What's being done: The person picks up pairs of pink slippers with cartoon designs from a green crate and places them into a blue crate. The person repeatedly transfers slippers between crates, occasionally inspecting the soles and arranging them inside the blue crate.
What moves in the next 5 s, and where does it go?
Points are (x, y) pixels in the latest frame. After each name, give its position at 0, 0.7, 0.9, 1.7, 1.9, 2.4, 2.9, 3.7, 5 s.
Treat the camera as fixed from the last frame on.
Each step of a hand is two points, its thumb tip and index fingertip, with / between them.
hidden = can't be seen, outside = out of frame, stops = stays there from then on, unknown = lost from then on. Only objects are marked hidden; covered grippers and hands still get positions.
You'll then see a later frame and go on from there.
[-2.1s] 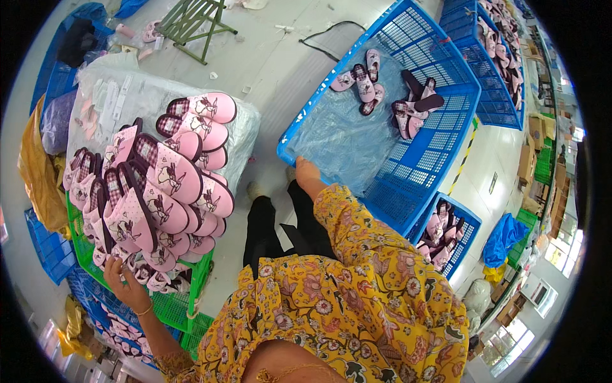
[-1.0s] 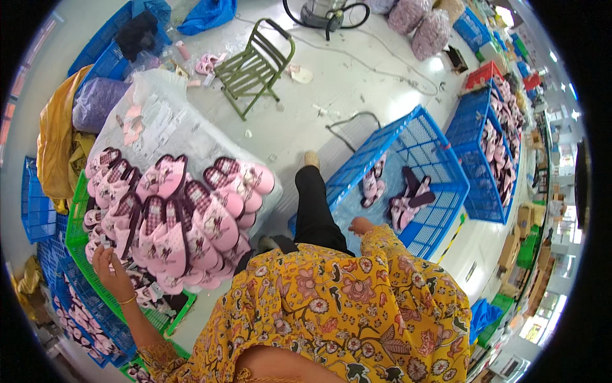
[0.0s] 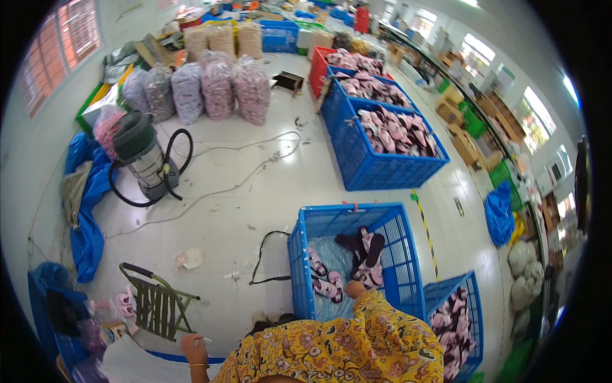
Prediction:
pink cartoon slipper: (325, 288) (325, 288) (325, 288) (325, 288) (320, 286) (323, 278) (333, 249) (326, 295) (335, 317)
pink cartoon slipper: (336, 284) (336, 284) (336, 284) (336, 284) (336, 284) (336, 284) (336, 284) (336, 284) (355, 307)
left hand: (200, 342)/(199, 340) (243, 274)/(241, 272) (265, 265)/(265, 263) (310, 246)/(312, 247) (307, 252)/(309, 252) (302, 254)/(303, 253) (316, 234)/(313, 234) (305, 257)/(305, 257) (312, 263)/(312, 265)
right hand: (346, 293)/(346, 292) (324, 345)/(325, 347) (320, 339)/(322, 339) (316, 293)/(311, 292) (319, 293)/(315, 292) (317, 283)/(315, 288) (328, 250)/(330, 255) (320, 299)/(321, 300) (337, 330)/(338, 333)

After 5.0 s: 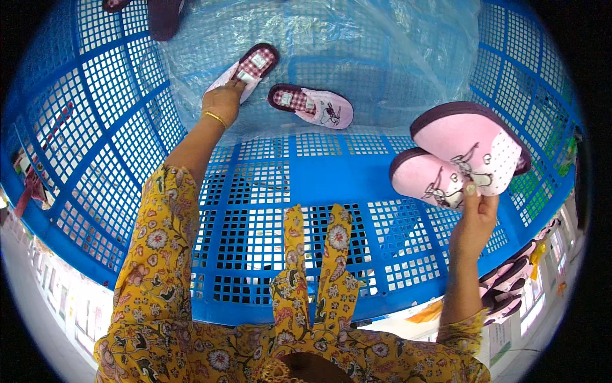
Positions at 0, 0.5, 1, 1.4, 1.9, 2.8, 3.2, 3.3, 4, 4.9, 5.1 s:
pink cartoon slipper: (438, 180) (459, 176) (463, 181) (473, 189) (497, 202) (485, 200) (477, 200) (478, 200) (466, 204) (455, 198) (451, 196)
pink cartoon slipper: (471, 144) (494, 134) (502, 136) (515, 144) (542, 167) (528, 163) (521, 160) (522, 163) (510, 164) (492, 154) (493, 152)
pink cartoon slipper: (243, 75) (288, 46) (314, 73) (312, 73) (324, 73) stops
pink cartoon slipper: hidden hidden hidden hidden outside (285, 18) (311, 38) stops
pink cartoon slipper: hidden hidden hidden hidden hidden hidden (230, 0) outside outside (271, 34) (271, 34)
left hand: (235, 93)/(240, 86) (283, 42)/(279, 49) (313, 83)/(306, 72) (311, 103)/(297, 75) (265, 7)/outside (249, 29)/(249, 11) (244, 30)/(244, 13) (236, 23)/(233, 15) outside outside outside
right hand: (470, 182)/(475, 165) (496, 183)/(504, 165) (508, 193)/(515, 172) (517, 204)/(525, 182) (509, 210)/(520, 187) (520, 221)/(528, 201) (508, 214)/(519, 192) (506, 214)/(517, 193) (502, 219)/(513, 197) (483, 204)/(495, 182) (486, 204)/(499, 181)

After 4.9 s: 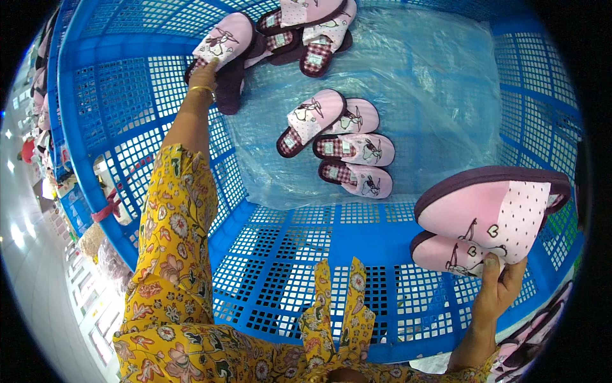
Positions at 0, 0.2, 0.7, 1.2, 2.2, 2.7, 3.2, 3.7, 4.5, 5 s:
pink cartoon slipper: (457, 256) (457, 255) (453, 253) (452, 238) (406, 359) (462, 356) (504, 339) (512, 324) stops
pink cartoon slipper: (490, 209) (492, 206) (486, 206) (496, 196) outside outside (503, 369) (510, 355) (502, 360) (502, 360)
pink cartoon slipper: (311, 122) (311, 122) (311, 122) (306, 121) outside outside outside outside (478, 381) (490, 333)
pink cartoon slipper: (221, 46) (217, 45) (306, 159) (338, 150) outside outside outside outside outside (469, 344)
left hand: (214, 62)/(209, 65) (207, 58)/(202, 59) (281, 158)/(268, 146) (312, 140)/(310, 128) (214, 366)/(238, 339) outside/(342, 373) outside/(447, 380) outside outside (469, 346)/(472, 339)
right hand: (493, 258)/(506, 233) (495, 257)/(510, 231) (491, 255)/(505, 229) (485, 244)/(495, 225) outside outside/(462, 382) (495, 368)/(501, 360) (505, 352)/(508, 344) (433, 355)/(430, 353) (418, 358)/(416, 357)

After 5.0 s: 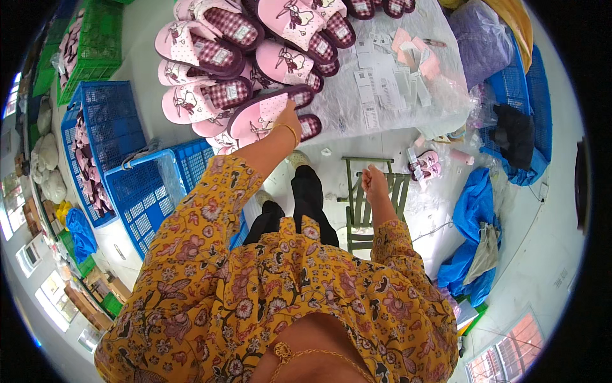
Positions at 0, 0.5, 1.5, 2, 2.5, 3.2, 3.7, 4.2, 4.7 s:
pink cartoon slipper: (292, 132) (267, 131) (267, 131) hidden hidden hidden hidden hidden hidden
pair of pink cartoon slippers: (177, 228) (177, 228) (177, 228) (177, 228) (177, 228) (179, 221) (175, 225) (178, 218) (191, 261)
left hand: (289, 134)/(285, 131) (303, 148)/(301, 144) (227, 264)/(228, 264) (233, 265)/(239, 266) (225, 255)/(227, 254) (178, 218)/(181, 223) (182, 214)/(187, 216) (186, 208)/(187, 209) (212, 256)/(213, 256)
right hand: (371, 165)/(369, 169) (351, 161)/(350, 164) (226, 210)/(227, 205) (185, 221)/(182, 217) (133, 223)/(125, 218) (131, 228)/(130, 220) (131, 227)/(131, 220) (131, 229)/(130, 222) (140, 229)/(133, 228)

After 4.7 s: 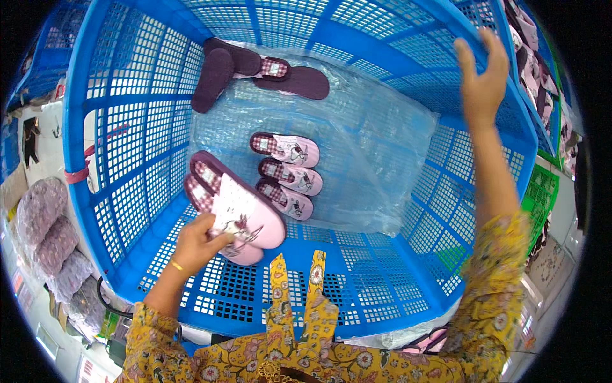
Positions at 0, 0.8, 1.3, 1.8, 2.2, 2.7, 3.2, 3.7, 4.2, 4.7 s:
pair of pink cartoon slippers: (232, 211) (187, 222) (193, 232) (200, 244) (201, 244) (202, 241) (199, 225) (201, 210) (197, 327) outside
pink cartoon slipper: (212, 79) (212, 79) (212, 79) (183, 186) (193, 200) (215, 190) (216, 173) (313, 205) (373, 348) outside
pink cartoon slipper: (239, 59) (227, 69) (233, 163) (228, 173) (228, 173) (228, 173) (233, 166) (336, 187) (439, 362) outside
left hand: (231, 236)/(225, 228) (183, 264)/(180, 263) (188, 274)/(183, 272) (191, 287)/(186, 282) (189, 288)/(187, 282) (192, 282)/(188, 278) (191, 270)/(189, 268) (202, 240)/(200, 223) (203, 342)/(181, 332) outside
right hand: (450, 48)/(470, 33) (238, 87)/(240, 65) (261, 187)/(260, 174) (190, 197)/(193, 184) (198, 203)/(202, 200) (225, 192)/(232, 195) (230, 185)/(234, 187) (322, 198)/(325, 200) (404, 352)/(400, 339) outside

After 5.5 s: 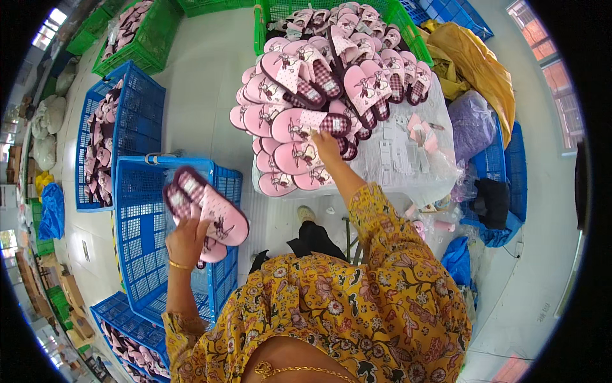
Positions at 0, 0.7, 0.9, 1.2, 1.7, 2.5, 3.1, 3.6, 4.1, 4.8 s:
pair of pink cartoon slippers: (206, 216) (310, 80) (309, 79) (314, 77) (314, 77) hidden hidden hidden hidden hidden
pink cartoon slipper: (183, 253) (183, 253) (183, 253) (183, 253) (183, 253) (183, 253) (183, 249) (195, 256) (208, 263) (204, 259)
left hand: (204, 228)/(197, 232) (319, 93)/(317, 86) (316, 101)/(327, 82) (253, 195)/(251, 183) (210, 303)/(209, 302) (208, 307)/(210, 307) (207, 308)/(209, 307) (207, 308)/(209, 308) (208, 309)/(210, 308) (211, 264)/(216, 266)
right hand: (314, 132)/(318, 137) (345, 169)/(352, 160) (350, 170)/(352, 163) (289, 183)/(289, 176) (203, 259)/(205, 253) (208, 238)/(208, 235) (187, 251)/(190, 248) (195, 252)/(196, 252) (203, 252)/(204, 251) (196, 233)/(195, 232)

